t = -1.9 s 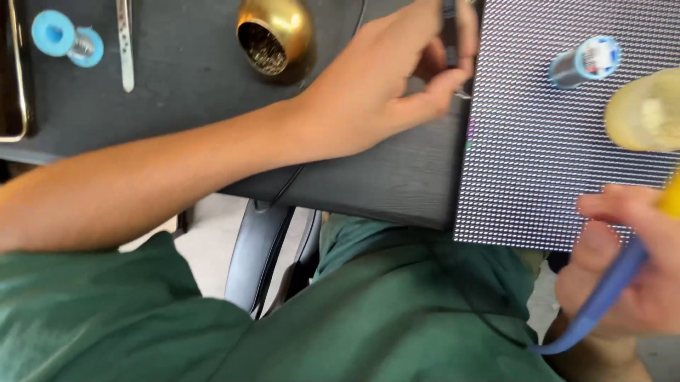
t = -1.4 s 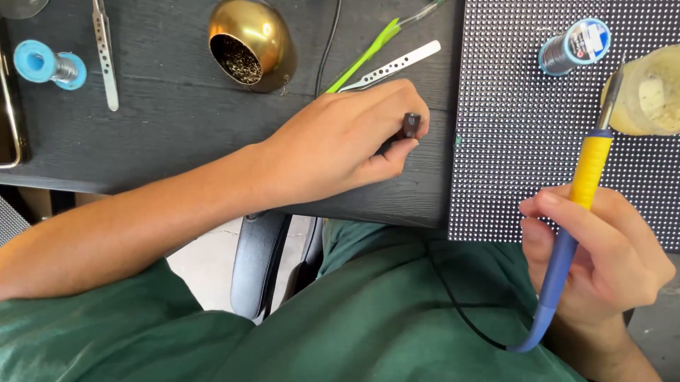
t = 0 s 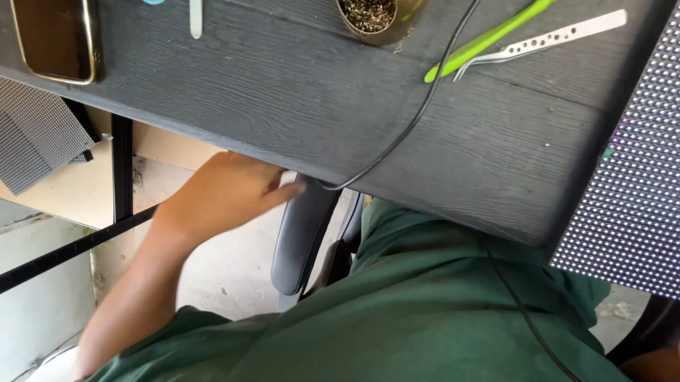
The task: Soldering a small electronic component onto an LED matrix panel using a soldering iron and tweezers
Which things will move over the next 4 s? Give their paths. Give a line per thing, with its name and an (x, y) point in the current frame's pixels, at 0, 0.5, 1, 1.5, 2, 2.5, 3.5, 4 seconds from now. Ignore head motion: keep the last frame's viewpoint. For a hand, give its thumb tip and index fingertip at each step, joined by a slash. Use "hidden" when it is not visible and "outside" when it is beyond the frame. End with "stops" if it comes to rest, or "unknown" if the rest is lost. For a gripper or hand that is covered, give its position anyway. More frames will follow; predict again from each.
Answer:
yellow and blue soldering iron: hidden hidden outside outside outside outside (669, 244) outside
black tweezers: hidden hidden (588, 286) outside (598, 130) (589, 142) (642, 170) (628, 171)
left hand: (299, 184)/(289, 183) (353, 232)/(377, 227) (613, 341)/(538, 277) outside (611, 111)/(656, 113) (599, 113)/(627, 124) (671, 132)/outside (660, 149)/outside

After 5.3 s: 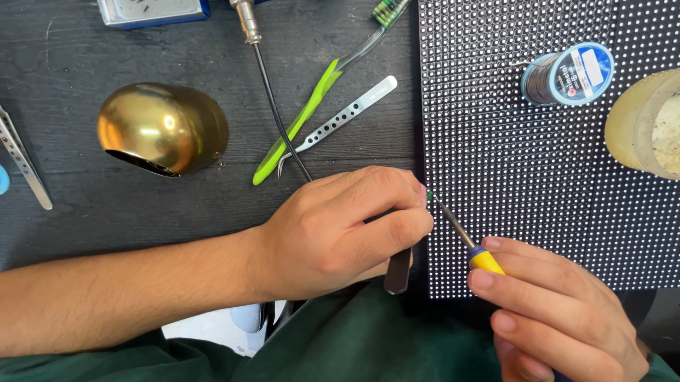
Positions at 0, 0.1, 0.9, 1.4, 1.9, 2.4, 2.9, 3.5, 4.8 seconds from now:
right hand: (508, 350)/(505, 318) (511, 347)/(507, 316) (509, 348)/(497, 312) (506, 350)/(499, 315) (509, 347)/(498, 312) (509, 353)/(498, 307) stops

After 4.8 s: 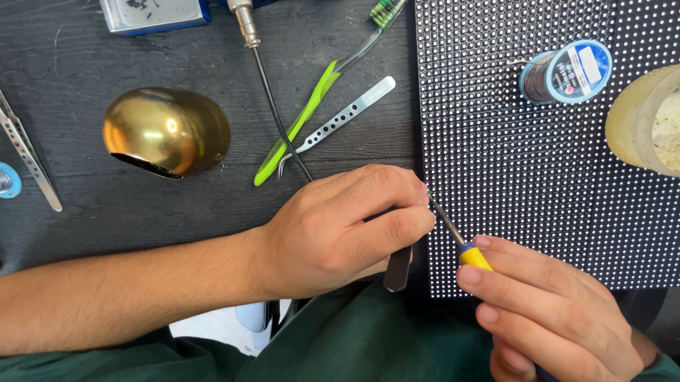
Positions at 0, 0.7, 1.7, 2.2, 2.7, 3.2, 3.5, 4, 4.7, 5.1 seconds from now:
yellow and blue soldering iron: (477, 262) (476, 262) (477, 262) (477, 263) (477, 263) (477, 262) (477, 263) (478, 263) (498, 276) (488, 272)
black tweezers: (398, 265) (399, 265) (401, 265) (400, 266) (401, 267) (401, 267) (401, 267) (401, 268) (380, 241) (375, 238)
left hand: (421, 232)/(420, 223) (421, 236)/(421, 225) (423, 237)/(421, 225) (421, 234)/(420, 225) (419, 232)/(419, 223) (420, 229)/(420, 225) (418, 231)/(419, 224) (417, 231)/(420, 227) (407, 212)/(415, 208) (405, 214)/(409, 212)
right hand: (498, 359)/(487, 307) (501, 361)/(488, 305) (502, 362)/(489, 305) (501, 360)/(488, 305) (500, 362)/(487, 305) (499, 360)/(485, 304) (501, 360)/(486, 305) (502, 360)/(490, 306) (510, 338)/(500, 294) (501, 349)/(494, 314)

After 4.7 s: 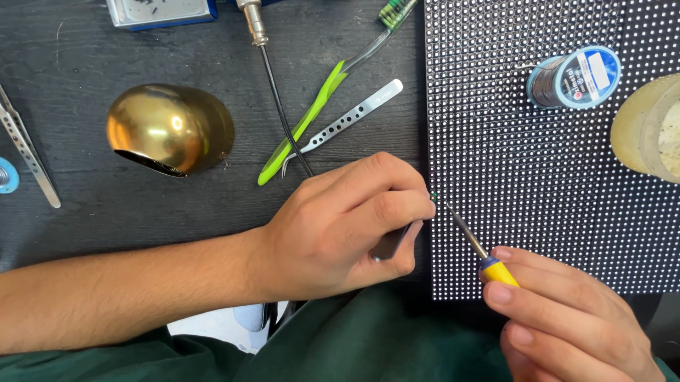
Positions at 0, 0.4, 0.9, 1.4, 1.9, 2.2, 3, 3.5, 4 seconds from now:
yellow and blue soldering iron: (503, 278) (493, 274) (486, 268) (484, 264) (482, 265) stops
black tweezers: (390, 242) (384, 239) (394, 248) (402, 256) (405, 262) stops
left hand: (417, 213)/(426, 209) (414, 215)/(420, 213) (417, 218)/(429, 214) (416, 214)/(430, 218) (421, 216)/(431, 222) stops
right hand: (514, 339)/(504, 295) (506, 350)/(499, 315) (507, 342)/(488, 293) (500, 354)/(482, 308) (496, 361)/(488, 310) (493, 354)/(486, 310) (497, 361)/(487, 309) (493, 362)/(484, 312) (495, 366)/(486, 307)

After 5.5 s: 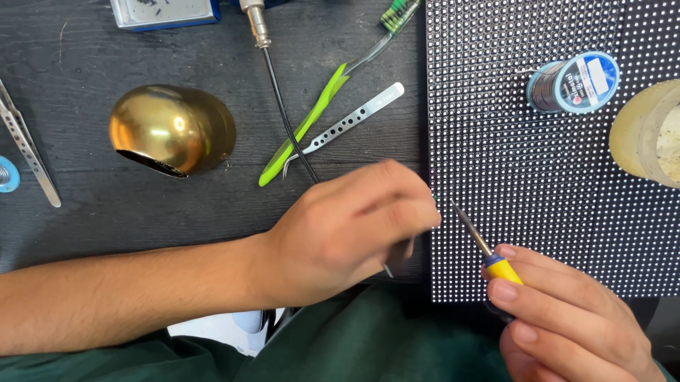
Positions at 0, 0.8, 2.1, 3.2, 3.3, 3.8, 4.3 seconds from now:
yellow and blue soldering iron: (506, 276) (515, 280) outside outside outside outside outside
black tweezers: (397, 255) (371, 222) (538, 183) outside (667, 162) (473, 219) (452, 158)
LED matrix panel: (561, 147) (561, 147) outside outside outside outside (663, 196)
blue solder spool with label: (573, 84) (573, 84) (573, 84) outside outside outside hidden
yellowish flux jar: (650, 133) (650, 133) (650, 133) outside outside hidden hidden
left hand: (419, 216)/(432, 217) (403, 208)/(416, 192) (552, 214)/(629, 189) outside outside (494, 232)/(538, 218) (404, 174)/(499, 171)
right hand: (510, 328)/(511, 285) (513, 346)/(532, 337) outside outside outside outside (661, 336)/outside

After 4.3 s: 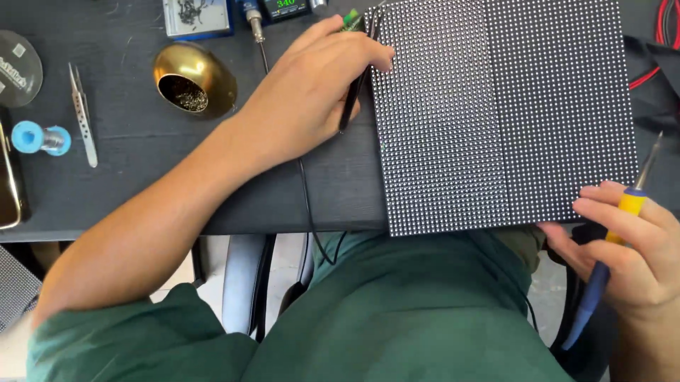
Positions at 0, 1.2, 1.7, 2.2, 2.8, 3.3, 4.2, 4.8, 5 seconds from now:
yellow and blue soldering iron: (625, 220) hidden hidden outside (610, 224) (581, 224) (634, 184) (493, 236) (256, 214)
black tweezers: (359, 72) (299, 77) (283, 74) (318, 74) (298, 97) (264, 86) (336, 19) (293, 92) (293, 92)
LED matrix panel: (501, 108) (496, 116) (497, 102) (527, 116) (497, 111) (497, 121) stops
left hand: (338, 93)/(381, 71) (355, 82)/(356, 57) (346, 78)/(353, 49) (372, 102)/(358, 76) (356, 90)/(373, 68) (336, 77)/(324, 76) (327, 65)/(315, 58) (513, 359)/(478, 316) (293, 340)/(319, 321)

